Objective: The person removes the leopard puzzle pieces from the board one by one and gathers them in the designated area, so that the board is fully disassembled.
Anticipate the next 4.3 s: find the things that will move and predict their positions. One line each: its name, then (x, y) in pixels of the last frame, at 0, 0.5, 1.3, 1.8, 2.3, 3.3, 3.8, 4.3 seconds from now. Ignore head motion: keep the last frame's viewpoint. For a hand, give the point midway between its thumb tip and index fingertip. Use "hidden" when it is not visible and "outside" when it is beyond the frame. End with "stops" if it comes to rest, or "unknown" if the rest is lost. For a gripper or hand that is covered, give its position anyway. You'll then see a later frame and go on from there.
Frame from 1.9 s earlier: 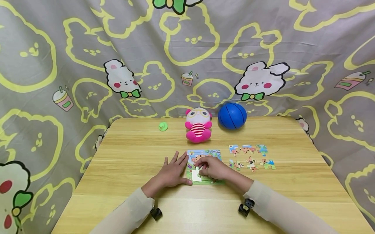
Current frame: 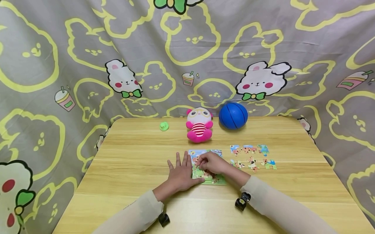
green grass corner puzzle piece: (197, 172) (198, 170) (206, 163) (215, 164) (230, 170) (240, 183) stops
right hand: (199, 169) (199, 164) (206, 156) (216, 157) (231, 163) (239, 176) (240, 175) (232, 172)

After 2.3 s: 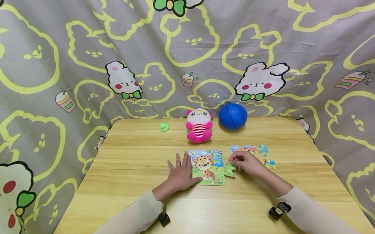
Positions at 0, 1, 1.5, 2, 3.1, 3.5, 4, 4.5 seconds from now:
green grass corner puzzle piece: (230, 170) (240, 183) stops
right hand: (231, 163) (239, 176) (239, 175) (232, 173) (211, 172) stops

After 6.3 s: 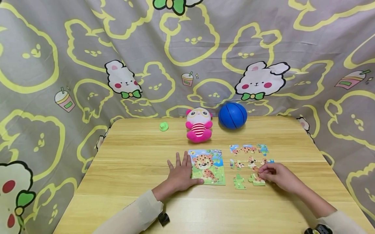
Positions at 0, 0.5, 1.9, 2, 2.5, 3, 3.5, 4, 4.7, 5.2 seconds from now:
leopard tail corner puzzle piece: (219, 175) (219, 175) (219, 175) (219, 175) (219, 175) (218, 174) (217, 173) (221, 173) (247, 174) (268, 177)
right hand: (260, 176) (261, 177) (226, 171) (222, 171) (216, 175) (215, 175) (215, 172) (222, 168) (248, 169) (269, 171)

